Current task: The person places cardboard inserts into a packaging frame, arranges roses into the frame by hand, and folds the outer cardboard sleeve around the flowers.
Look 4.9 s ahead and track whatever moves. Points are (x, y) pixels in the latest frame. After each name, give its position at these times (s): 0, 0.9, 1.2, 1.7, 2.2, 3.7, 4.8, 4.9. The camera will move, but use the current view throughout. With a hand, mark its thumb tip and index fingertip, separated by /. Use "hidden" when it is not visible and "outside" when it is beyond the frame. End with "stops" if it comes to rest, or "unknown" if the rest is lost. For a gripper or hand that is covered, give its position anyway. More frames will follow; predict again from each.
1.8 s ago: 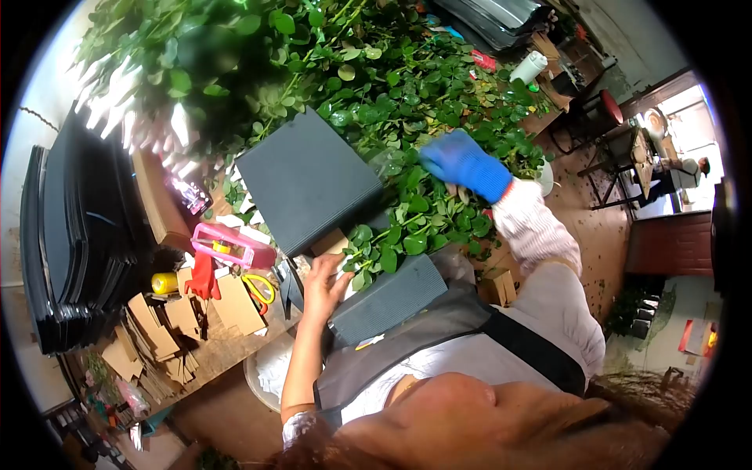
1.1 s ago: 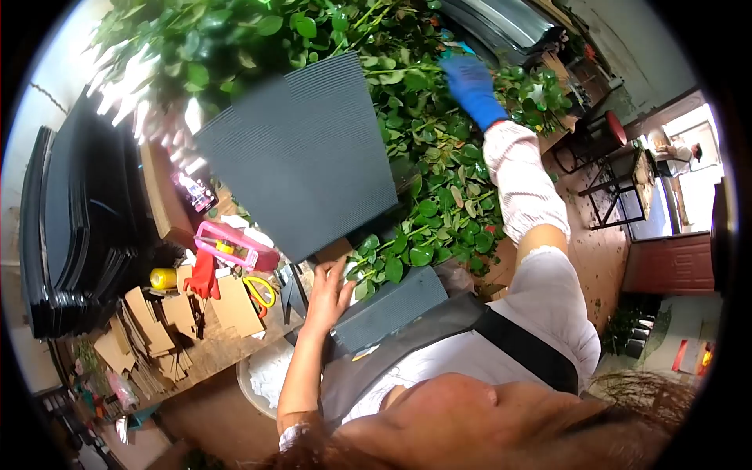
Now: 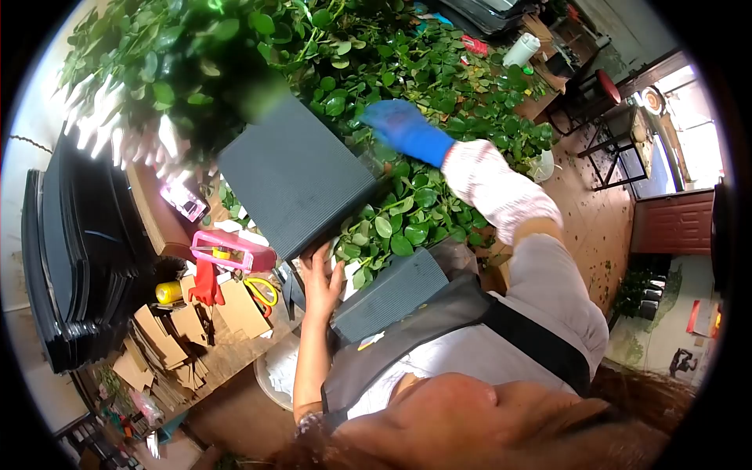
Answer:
leafy rose stem: (358, 115) (410, 177) (403, 197) (385, 200) (388, 195) (375, 209) (376, 215) (376, 215)
bunch of white bud nets: hidden hidden hidden hidden (312, 264) (312, 316) hidden hidden
left hand: (342, 265)/(328, 244) (339, 262)/(318, 248) (339, 263)/(319, 249) (314, 252)/(314, 259) (320, 260)/(316, 267) (315, 304)/(313, 309) (342, 291)/(305, 272) (354, 286)/(314, 261)
right hand: (376, 128)/(363, 119) (474, 155)/(457, 140) (451, 171)/(432, 162) (344, 239)/(359, 223) (349, 237)/(361, 223) (351, 257)/(341, 231) (364, 271)/(366, 265) (368, 269)/(371, 264)

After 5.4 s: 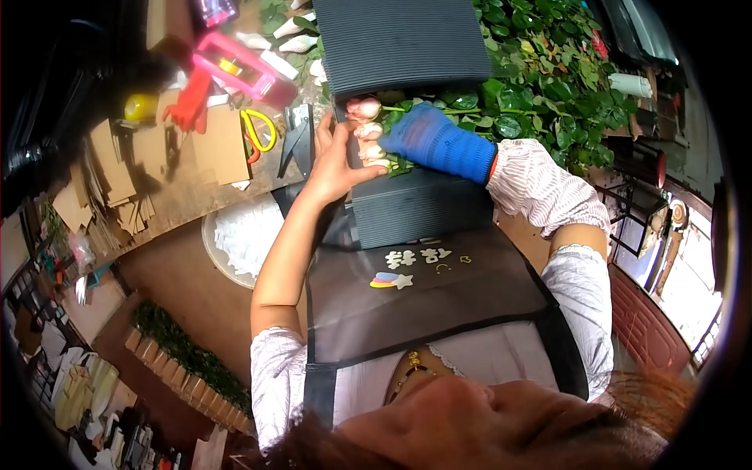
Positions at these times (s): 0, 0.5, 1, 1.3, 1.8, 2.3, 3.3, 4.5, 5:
black corrugated wrapping sheet: (405, 94) (408, 93) (409, 92) (408, 94) (409, 92) (410, 88) (413, 153) (407, 92) (408, 92)
brown cardboard insert: (228, 146) (228, 146) (228, 146) (228, 146) (228, 146) (228, 146) (228, 146) (210, 149) (221, 110)
left hand: (382, 170)/(356, 123) (377, 155)/(357, 122) (377, 153)/(367, 128) (374, 144)/(363, 129) (374, 127)/(359, 110) (373, 129)/(360, 111) (369, 149)/(359, 140) (404, 159)/(409, 114) (409, 168)/(409, 116)
right hand: (401, 147)/(399, 144) (391, 139)/(391, 130) (397, 136)/(395, 129) (402, 128)/(400, 120) (405, 128)/(397, 117) (392, 123)/(382, 103) (433, 162)/(416, 123) (230, 174)/(216, 175) (218, 121)/(211, 86)

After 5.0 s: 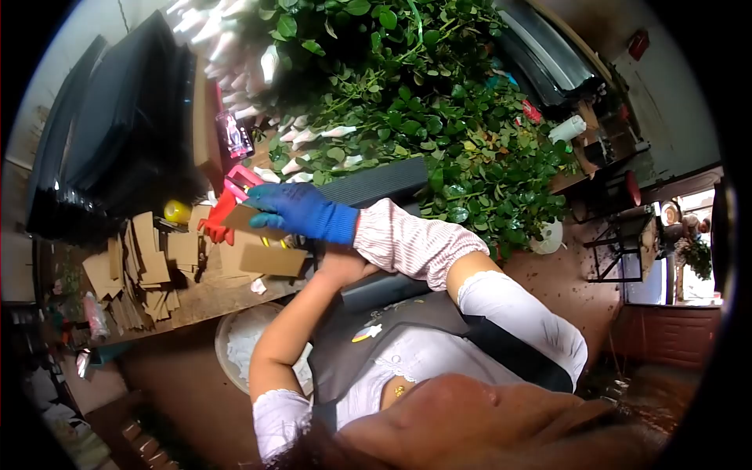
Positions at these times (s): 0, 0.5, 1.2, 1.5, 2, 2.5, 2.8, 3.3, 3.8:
black corrugated wrapping sheet: (374, 206) (392, 244) (385, 226) (389, 232) (389, 234) (392, 232) (390, 230) (390, 229) (390, 222)
leafy rose stem: hidden hidden hidden hidden hidden hidden hidden (383, 32) (453, 232)
brown cardboard insert: (253, 221) (370, 240) (364, 241) (367, 242) (368, 240) (368, 238) (368, 239) (369, 238) (366, 232)
brown cardboard insert: (273, 260) (277, 287) stops
left hand: (386, 264)/(381, 225) (372, 259)/(372, 230) (376, 270)/(365, 225) (375, 269)/(366, 226) (372, 263)/(371, 231) (369, 260)/(370, 238) (366, 261)/(368, 243) (367, 262)/(367, 245) (370, 277)/(369, 246)
right hand: (254, 225)/(248, 202) (380, 229)/(385, 234) (377, 243)/(390, 236) (376, 73)/(363, 61) (421, 189)/(413, 183) (412, 189)/(397, 177) (399, 101)/(390, 86) (405, 44)/(400, 35) (498, 220)/(492, 215)

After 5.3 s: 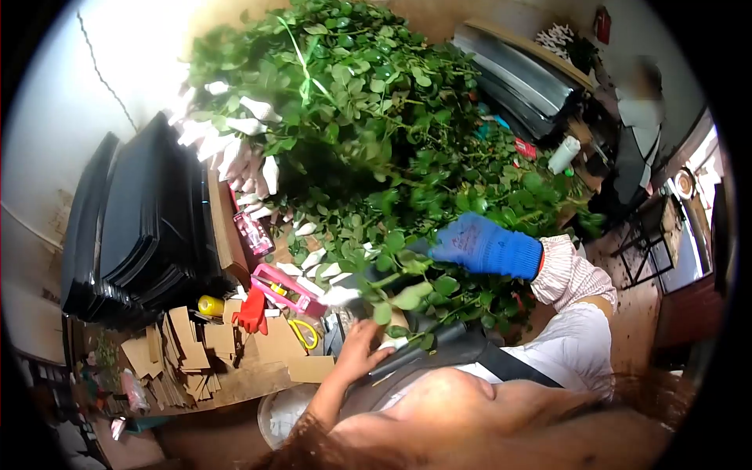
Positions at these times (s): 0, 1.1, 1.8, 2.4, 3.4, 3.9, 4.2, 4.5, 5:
black corrugated wrapping sheet: (414, 323) (401, 297) (404, 309) stops
leafy rose stem: (435, 261) (453, 301) (453, 301) (453, 301) hidden hidden hidden hidden hidden
leafy rose stems with netted buds: hidden (392, 202) (447, 284) (453, 288) hidden hidden hidden hidden hidden
leafy rose stem: hidden hidden (418, 209) (394, 207) (439, 285) (440, 293) (429, 275) (423, 276) (433, 276)
bunch of white bud nets: hidden hidden hidden hidden hidden hidden (371, 307) (350, 321) (355, 322)
left hand: (392, 351)/(385, 322) (388, 336)/(386, 326) (390, 334)/(368, 305) (389, 323)/(377, 304) (386, 322)/(370, 301) (385, 324)/(369, 305) (375, 316)/(365, 308) (339, 328)/(341, 327) (354, 319)/(359, 327)
right hand: (454, 255)/(442, 254) (467, 163)/(454, 148) (490, 254)/(475, 248) (427, 219)/(413, 204) (488, 251)/(464, 245) (405, 319)/(400, 300) (399, 299)/(407, 290) stops

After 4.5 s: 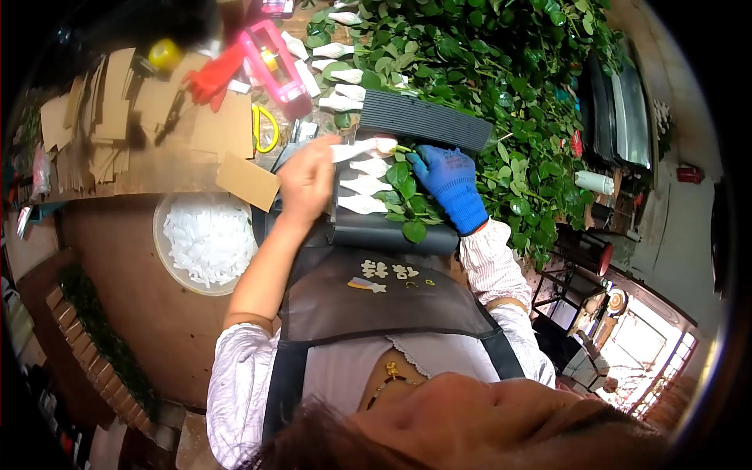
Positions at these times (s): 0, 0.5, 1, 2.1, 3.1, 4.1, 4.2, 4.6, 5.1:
bunch of white bud nets: (353, 150) (347, 153) (333, 167) (342, 165) (293, 178) (260, 214) (221, 242) hidden hidden
left hand: (333, 150)/(334, 150) (350, 148)/(347, 160) (347, 162)/(332, 162) (334, 158)/(333, 168) (290, 162)/(293, 174) (252, 198)/(258, 204) (227, 231)/(215, 239) (367, 206)/(354, 155) (367, 207)/(361, 154)
right hand: (410, 162)/(422, 154) (405, 161)/(420, 155) (403, 174)/(418, 154) (399, 176)/(416, 171) (397, 197)/(407, 188) (398, 204)/(399, 202) (395, 205)/(398, 202) (397, 206)/(395, 201) (389, 198)/(390, 188)

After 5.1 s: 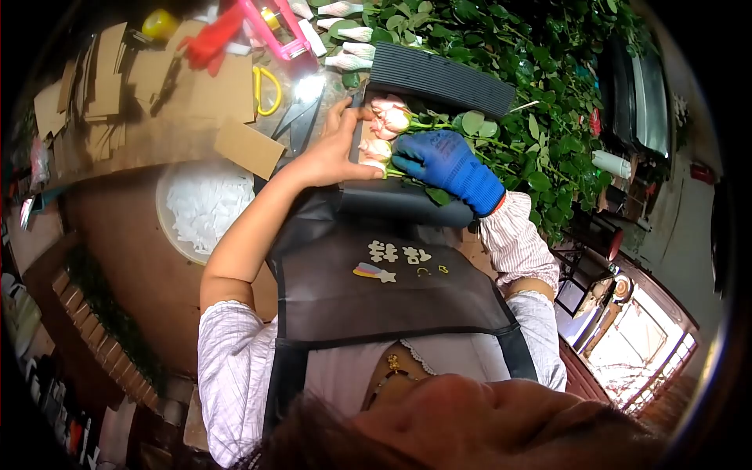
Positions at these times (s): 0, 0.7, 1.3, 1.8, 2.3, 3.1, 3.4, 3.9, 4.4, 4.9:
black corrugated wrapping sheet: (423, 139) (421, 139) (422, 142) (419, 141) (416, 141) (415, 193) (424, 155) (420, 150) (419, 129) (424, 143)
brown cardboard insert: (249, 149) (249, 149) (249, 149) (249, 149) (249, 149) (249, 149) (249, 149) (249, 149) (244, 150) (359, 121)
left hand: (377, 171)/(371, 115) (385, 157)/(375, 121) (382, 141)/(363, 108) (382, 127)/(375, 108) (381, 127)/(370, 112) (386, 124)/(371, 104) (368, 118)/(372, 102) (409, 164)/(424, 117) (411, 155)/(430, 120) (404, 155)/(412, 124)
right hand: (401, 163)/(403, 151) (399, 144)/(402, 131) (406, 126)/(416, 120) (438, 139)/(436, 117) (415, 132)/(398, 103) (484, 260)/(470, 255) (450, 185)/(455, 159) (434, 173)/(445, 154) (246, 162)/(227, 114) (365, 136)/(366, 107)

